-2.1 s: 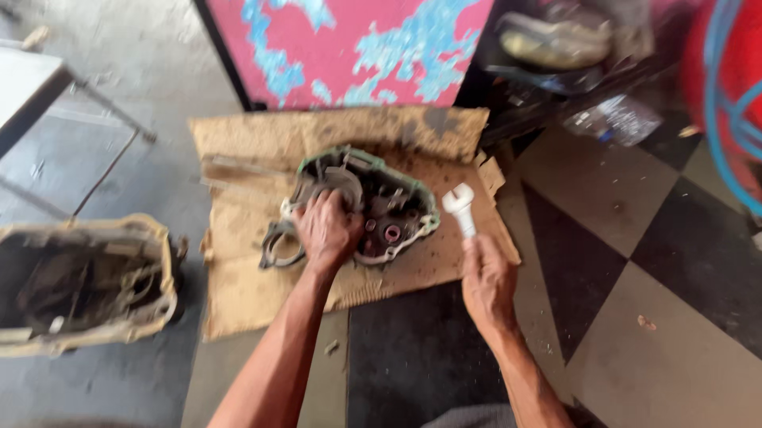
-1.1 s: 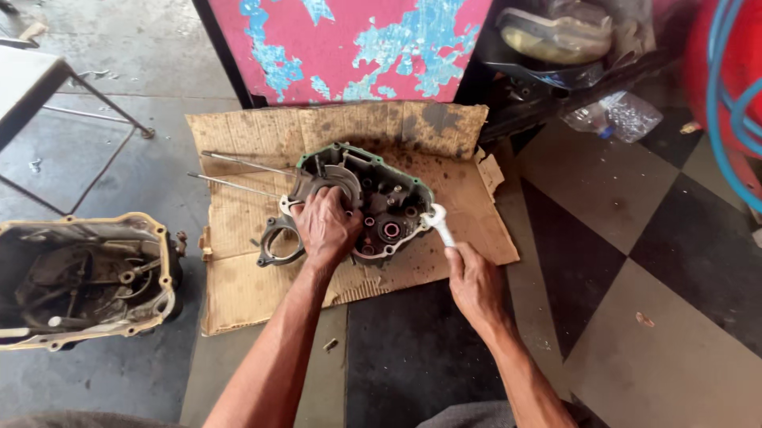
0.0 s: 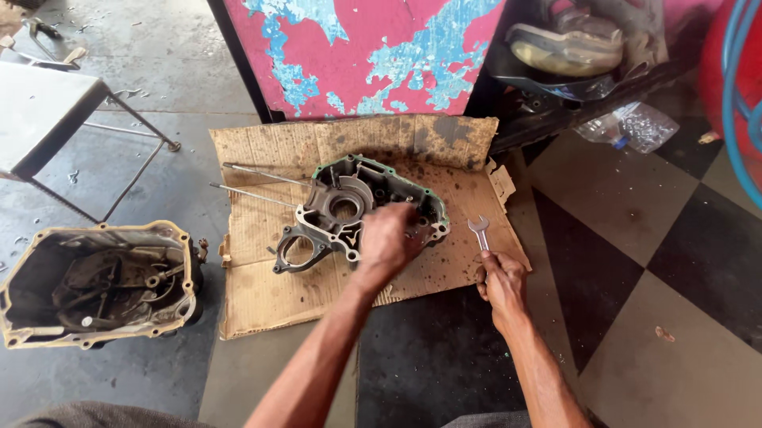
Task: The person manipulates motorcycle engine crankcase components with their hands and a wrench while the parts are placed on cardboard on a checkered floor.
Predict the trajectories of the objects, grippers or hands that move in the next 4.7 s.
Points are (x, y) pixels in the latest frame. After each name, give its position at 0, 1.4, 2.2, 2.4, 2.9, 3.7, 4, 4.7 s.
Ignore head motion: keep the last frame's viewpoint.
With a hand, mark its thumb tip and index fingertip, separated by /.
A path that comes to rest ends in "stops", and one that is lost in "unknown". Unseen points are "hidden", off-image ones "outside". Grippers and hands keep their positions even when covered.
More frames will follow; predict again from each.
silver open-ended wrench: (486, 251) (466, 252) (459, 265) (475, 245) (462, 266) (483, 232) (458, 261) (460, 260)
left hand: (429, 229)/(415, 218) (389, 277)/(392, 277) (355, 226)/(304, 203) (355, 227)/(303, 205) (355, 224)/(305, 201) (354, 223)/(306, 201) (354, 222)/(307, 200) (355, 229)/(306, 204)
right hand: (485, 254)/(476, 263) (466, 255)/(456, 261) (474, 266)/(468, 273) (481, 253)/(477, 266) (467, 273)/(470, 281) (479, 259)/(475, 266) (477, 253)/(474, 262) (471, 270)/(467, 271)

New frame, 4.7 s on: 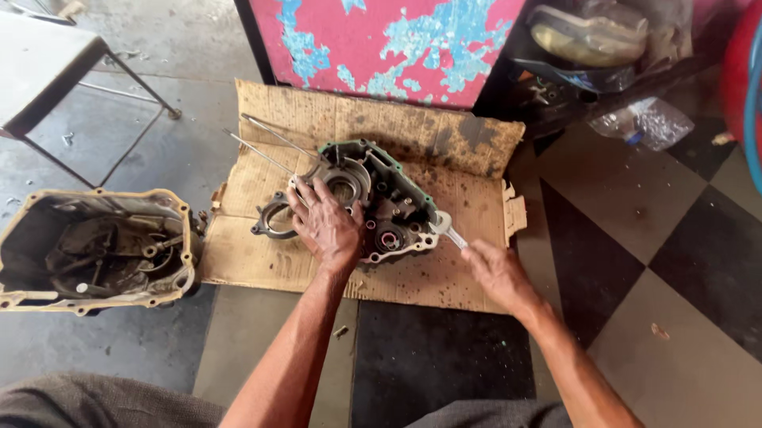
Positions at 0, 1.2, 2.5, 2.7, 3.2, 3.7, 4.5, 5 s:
silver open-ended wrench: (463, 246) (478, 231) (466, 231) (485, 218) (476, 207) (435, 189) (416, 217) (446, 233)
crankcase half with long studs and green gasket: (363, 202) (363, 211) (358, 199) (358, 207) (358, 208) (354, 208) (346, 234) (341, 227)
left hand: (358, 210)/(309, 181) (357, 203)/(312, 178) (354, 201)/(309, 177) (350, 206)/(305, 182) (350, 211)/(303, 184) (355, 249)/(311, 232) (319, 271)/(288, 232) (305, 253)/(280, 229)
right hand: (474, 257)/(470, 259) (479, 237)/(476, 250) (475, 238)/(470, 239) (484, 223)/(481, 237) (468, 211)/(467, 229) (408, 213)/(429, 213) (401, 234)/(418, 251) (447, 236)/(440, 252)

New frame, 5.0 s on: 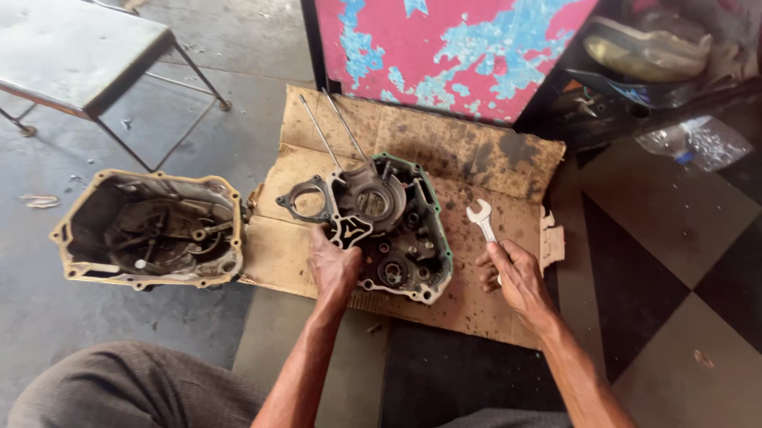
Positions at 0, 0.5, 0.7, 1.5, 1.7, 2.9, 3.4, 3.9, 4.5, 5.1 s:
silver open-ended wrench: (492, 241) (500, 271) (475, 224) (435, 157) (450, 186) (508, 233) (494, 296) (464, 288) (447, 293) (444, 293)
crankcase half with long studs and green gasket: (386, 227) (388, 232) (380, 235) (391, 211) (399, 220) (463, 202) (460, 210) stops
left hand: (349, 250)/(326, 224) (358, 238)/(312, 191) (364, 229)/(301, 206) (360, 223)/(331, 230) (366, 221)/(343, 220) (461, 167)/(441, 139) (411, 223)/(389, 189) (396, 212)/(389, 186) (403, 201)/(392, 183) (402, 206)/(392, 187)
right hand: (494, 245)/(484, 260) (495, 277)/(493, 281) (451, 233)/(474, 249) (436, 185)/(451, 173) (449, 200)/(457, 180) (482, 233)/(492, 255) (499, 296)/(483, 312) (463, 294)/(457, 310) (451, 300)/(444, 306) (434, 299)/(436, 305)

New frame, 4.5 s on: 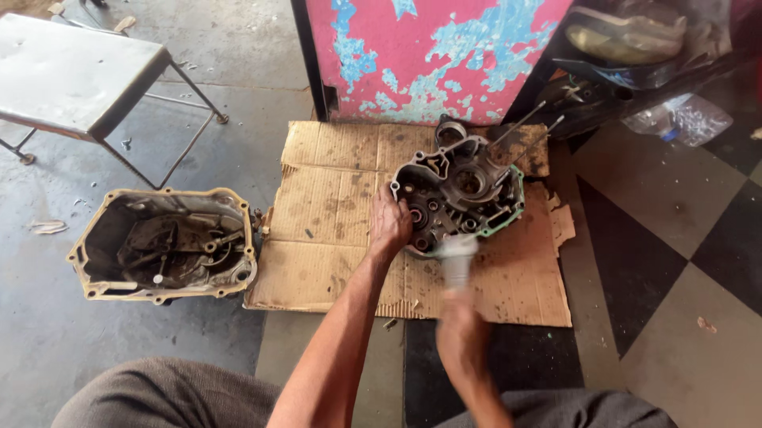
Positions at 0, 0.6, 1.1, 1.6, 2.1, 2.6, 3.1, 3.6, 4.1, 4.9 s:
silver open-ended wrench: (456, 283) (452, 283) (464, 269) (476, 266) (472, 272) (460, 276) (452, 276) (450, 275) (461, 270) (479, 264)
right hand: (461, 289)/(454, 295) (443, 290)/(446, 296) (458, 287)/(450, 296) (458, 284)/(456, 294) (460, 281)/(458, 293) (465, 283)/(459, 296) (457, 287)/(453, 291) (450, 275)/(453, 290) (460, 276)/(462, 289) (465, 275)/(464, 289)

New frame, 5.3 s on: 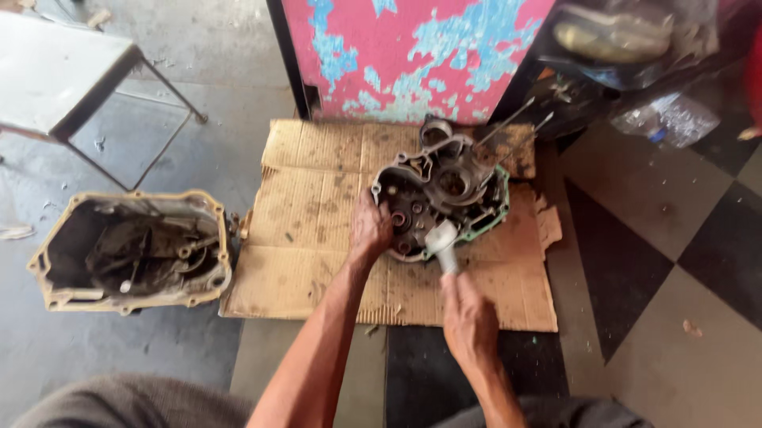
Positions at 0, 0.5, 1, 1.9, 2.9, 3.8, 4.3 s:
silver open-ended wrench: (450, 267) (460, 254) (460, 255) (448, 270) (451, 271) (476, 263) (471, 263)
right hand: (447, 274)/(448, 286) (453, 270)/(454, 287) (455, 274)/(453, 288) (448, 269)/(449, 287) (453, 271)/(452, 288) (480, 266)/(475, 279) (476, 267)/(469, 277)

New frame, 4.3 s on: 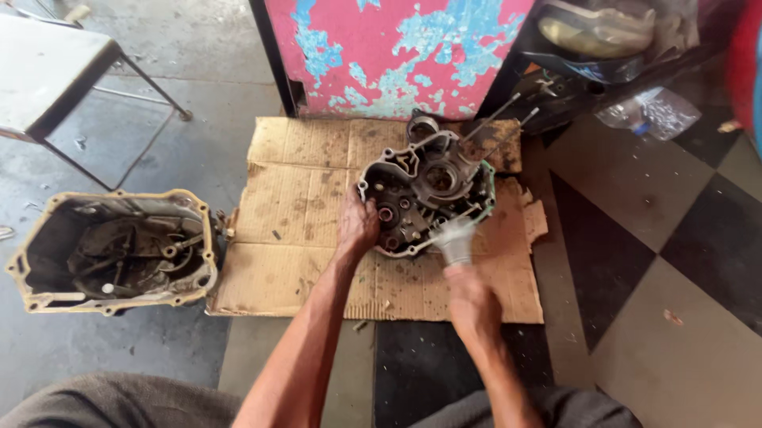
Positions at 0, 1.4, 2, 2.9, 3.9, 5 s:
silver open-ended wrench: (458, 263) (494, 249) (472, 258) (449, 273) (513, 257) (487, 262)
left hand: (371, 201)/(357, 186) (368, 199)/(357, 186) (370, 199)/(358, 188) (371, 198)/(360, 184) (368, 205)/(357, 183) (425, 253)/(423, 248)
right hand: (464, 267)/(457, 276) (478, 257)/(470, 273) (470, 260)/(471, 274) (455, 270)/(452, 286) (504, 259)/(488, 273) (482, 264)/(470, 273)

